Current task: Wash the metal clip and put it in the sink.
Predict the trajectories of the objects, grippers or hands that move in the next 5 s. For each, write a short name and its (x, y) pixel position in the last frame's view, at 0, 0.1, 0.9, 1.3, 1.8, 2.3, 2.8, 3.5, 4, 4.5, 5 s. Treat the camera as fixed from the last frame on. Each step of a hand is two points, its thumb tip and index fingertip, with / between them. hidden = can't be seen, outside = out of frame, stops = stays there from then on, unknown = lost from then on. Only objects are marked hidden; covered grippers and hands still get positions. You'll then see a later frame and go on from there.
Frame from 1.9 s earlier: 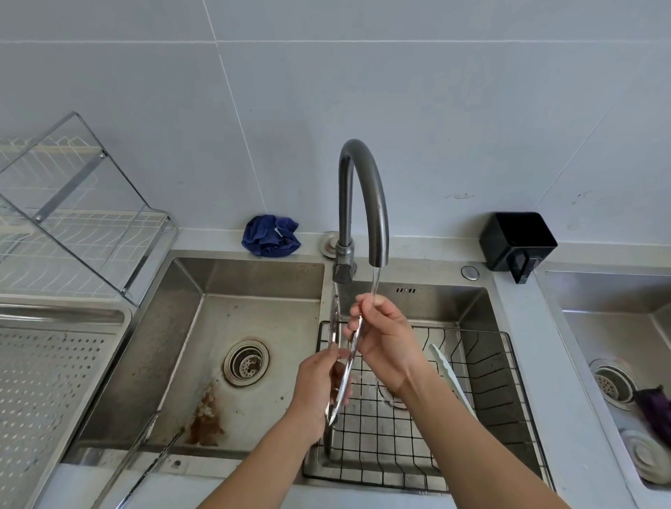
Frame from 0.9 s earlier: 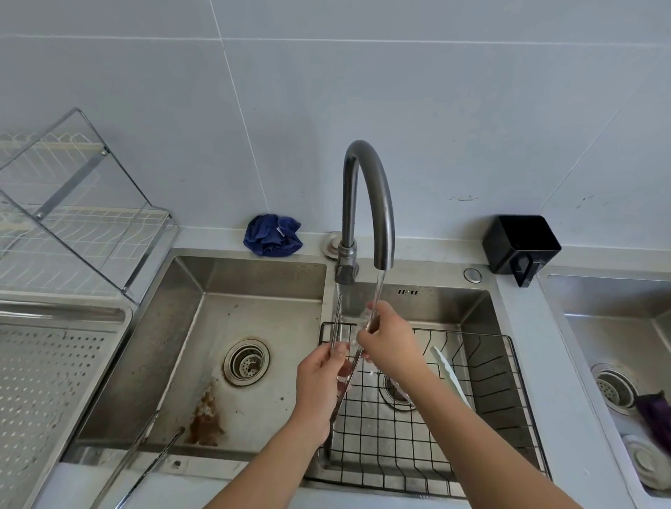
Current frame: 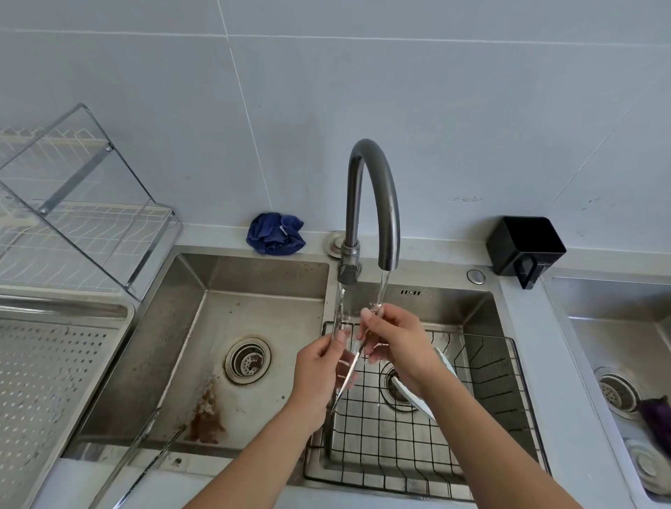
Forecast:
stainless steel tongs: (347, 365) (346, 360) (351, 364) (341, 356) (339, 354) (338, 366) (347, 362) (343, 358) (338, 343) (346, 341) (370, 326)
left hand: (344, 332)/(355, 334) (347, 331)/(359, 350) (347, 340)/(369, 354) (361, 375)/(359, 351) (353, 370)/(357, 345) (342, 348)/(350, 350) (357, 339)/(370, 358) (334, 374)/(341, 355) (344, 358)/(343, 359) (357, 347)/(358, 346) (384, 310)/(378, 337)
right hand: (361, 313)/(360, 327) (368, 304)/(352, 332) (366, 308)/(352, 310) (355, 307)/(349, 301) (354, 309)/(343, 313) (359, 305)/(355, 308) (363, 306)/(361, 310) (366, 321)/(355, 323) (349, 329)/(351, 323) (360, 318)/(362, 326) (379, 299)/(382, 312)

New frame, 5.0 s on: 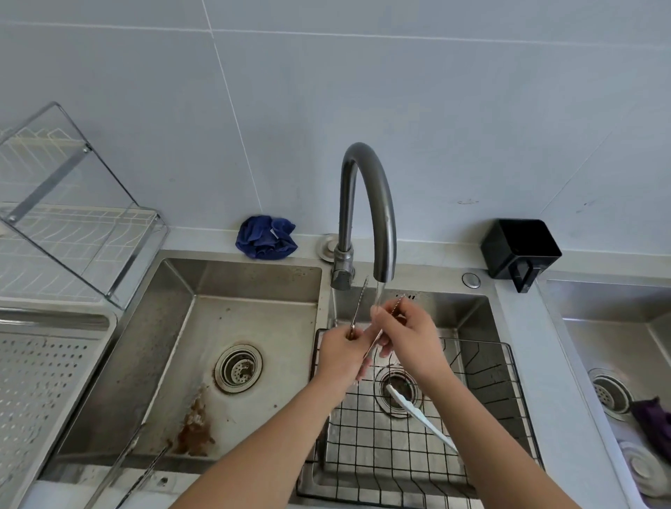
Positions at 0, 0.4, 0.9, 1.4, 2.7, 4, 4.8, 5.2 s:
stainless steel tongs: (365, 336) (351, 317) (358, 333) (348, 330) (342, 375) (393, 374) (362, 413) (394, 464)
left hand: (379, 319)/(373, 347) (349, 303)/(360, 327) (380, 334)/(373, 363) (360, 333)/(357, 355) (362, 345)/(364, 390) (346, 382)/(345, 378) (340, 428)/(338, 383) (336, 423)/(339, 380)
right hand: (374, 308)/(377, 321) (346, 298)/(353, 296) (355, 292)/(354, 290) (350, 308)/(348, 312) (349, 320)/(339, 318) (369, 311)/(374, 317) (357, 412)/(379, 357) (355, 428)/(360, 411)

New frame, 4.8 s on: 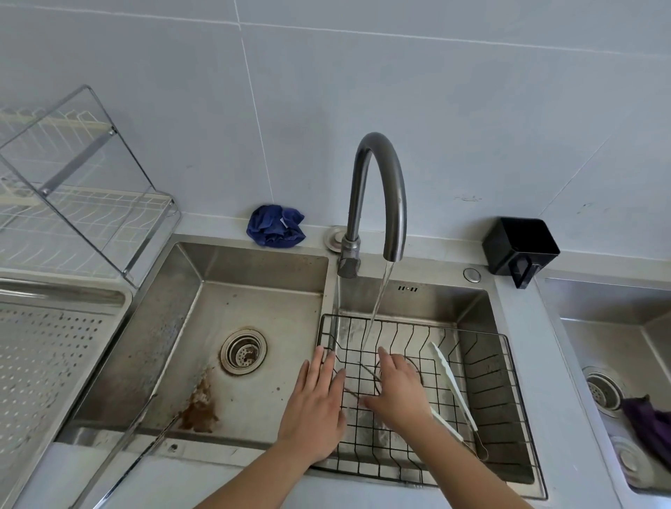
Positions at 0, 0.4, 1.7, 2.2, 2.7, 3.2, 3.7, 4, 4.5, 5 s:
stainless steel tongs: (369, 380) (391, 409) stops
stainless steel tongs: (122, 460) (122, 460) (127, 452) (155, 429) (279, 391) (328, 390) (336, 379) (339, 373) (349, 362) (346, 342)
left hand: (342, 407)/(342, 366) (339, 402)/(342, 362) (141, 462)/(119, 445) (169, 439)/(148, 427) (299, 399)/(273, 372) (337, 387)/(324, 364) (341, 378)/(335, 359) (345, 372)/(335, 352) (357, 365)/(344, 342) (344, 356)/(341, 335)
right hand: (358, 394)/(382, 344) (356, 408)/(361, 394) (353, 415)/(356, 395) (357, 417)/(359, 399) (332, 372)/(323, 370) (349, 334)/(338, 347) (356, 323)/(346, 326) (355, 330)/(353, 326) (376, 311)/(368, 318) (372, 311)/(366, 310)

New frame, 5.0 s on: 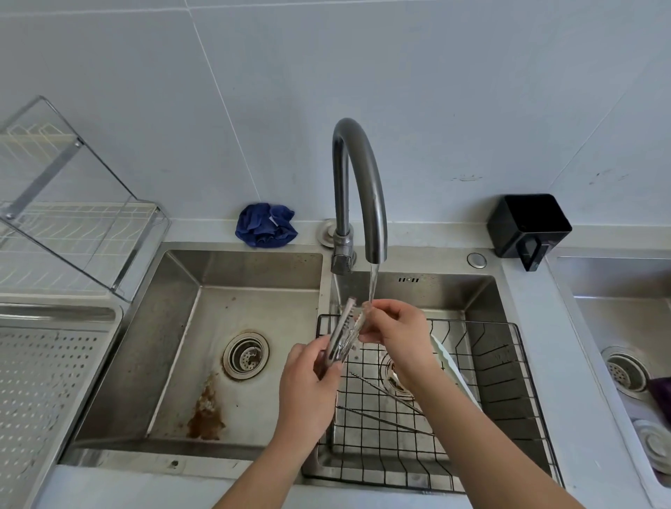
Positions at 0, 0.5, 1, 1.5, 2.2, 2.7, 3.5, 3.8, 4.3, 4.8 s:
stainless steel tongs: (339, 348) (341, 353) (342, 353) (341, 353) (345, 362) (350, 362) (347, 356) (338, 344) (343, 343) (358, 335)
left hand: (340, 361)/(335, 340) (346, 363)/(340, 373) (344, 368)/(334, 379) (342, 373)/(331, 383) (346, 379)/(343, 385) (352, 375)/(351, 379) (351, 372)/(345, 379) (334, 349)/(337, 357) (335, 320)/(354, 326) (356, 316)/(367, 328)
right hand: (366, 311)/(360, 311) (367, 307)/(359, 314) (360, 314)/(353, 314) (355, 311)/(350, 317) (360, 321)/(348, 319) (361, 319)/(349, 314) (359, 309)/(350, 316) (358, 309)/(353, 308) (350, 321)/(353, 324) (364, 305)/(366, 316)

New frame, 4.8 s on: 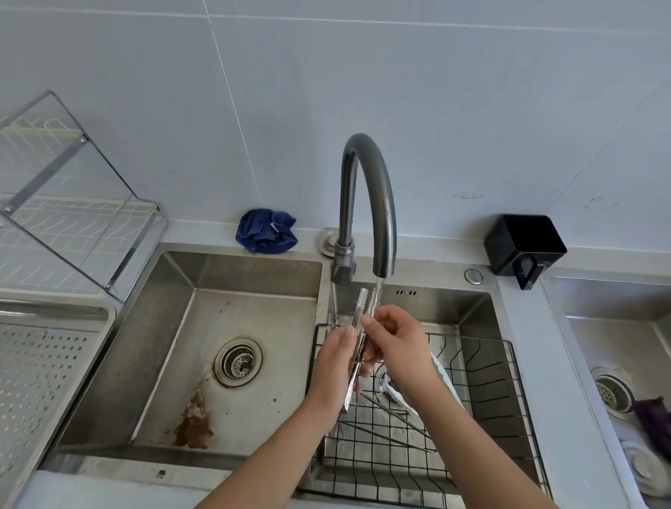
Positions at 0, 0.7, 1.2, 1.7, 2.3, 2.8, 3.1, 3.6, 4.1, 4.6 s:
stainless steel tongs: (358, 346) (341, 351) (342, 356) (336, 376) (337, 377) (342, 367) (350, 360) (352, 353) (370, 351) (372, 347)
left hand: (356, 327)/(366, 340) (347, 375)/(353, 357) (346, 380)/(351, 367) (345, 373)/(352, 359) (335, 350)/(351, 372) (339, 346)/(349, 364) (343, 336)/(357, 356) (350, 321)/(370, 351) (370, 311)/(393, 338) (352, 303)/(378, 318)
right hand: (364, 317)/(366, 328) (358, 320)/(350, 333) (360, 327)/(349, 330) (361, 317)/(349, 306) (358, 311)/(353, 321) (364, 302)/(357, 323) (357, 320)/(354, 329) (355, 318)/(351, 331) (390, 316)/(388, 305) (385, 309)/(381, 321)

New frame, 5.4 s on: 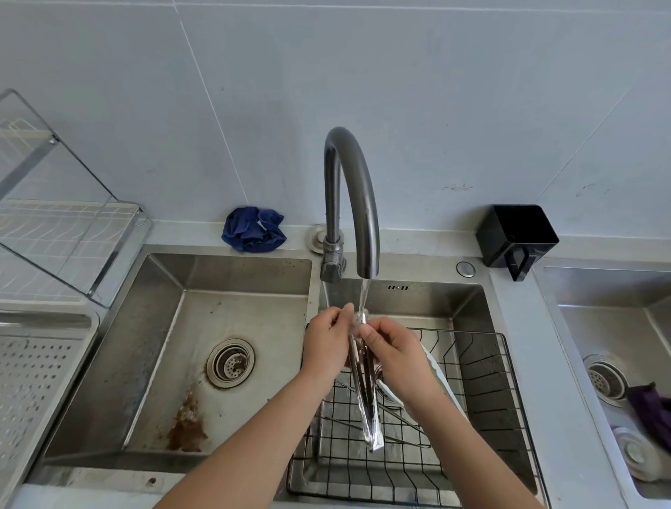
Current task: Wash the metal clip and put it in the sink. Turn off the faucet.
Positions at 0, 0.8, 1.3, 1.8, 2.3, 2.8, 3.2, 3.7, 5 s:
stainless steel tongs: (366, 383) (334, 309) (328, 309) (333, 306) (352, 311) (340, 296) (338, 313) (376, 407) (362, 416)
left hand: (349, 302)/(357, 326) (306, 289)/(304, 286) (325, 282)/(323, 275) (348, 278)/(336, 281) (348, 267)/(361, 269) (362, 284)/(367, 280) (316, 316)/(337, 309) (330, 419)/(328, 367) (332, 406)/(323, 362)
right hand: (361, 324)/(356, 338) (340, 293)/(352, 320) (347, 293)/(339, 319) (342, 314)/(338, 326) (354, 345)/(355, 324) (333, 311)/(336, 290) (318, 321)/(333, 308) (353, 394)/(384, 366) (343, 281)/(356, 291)

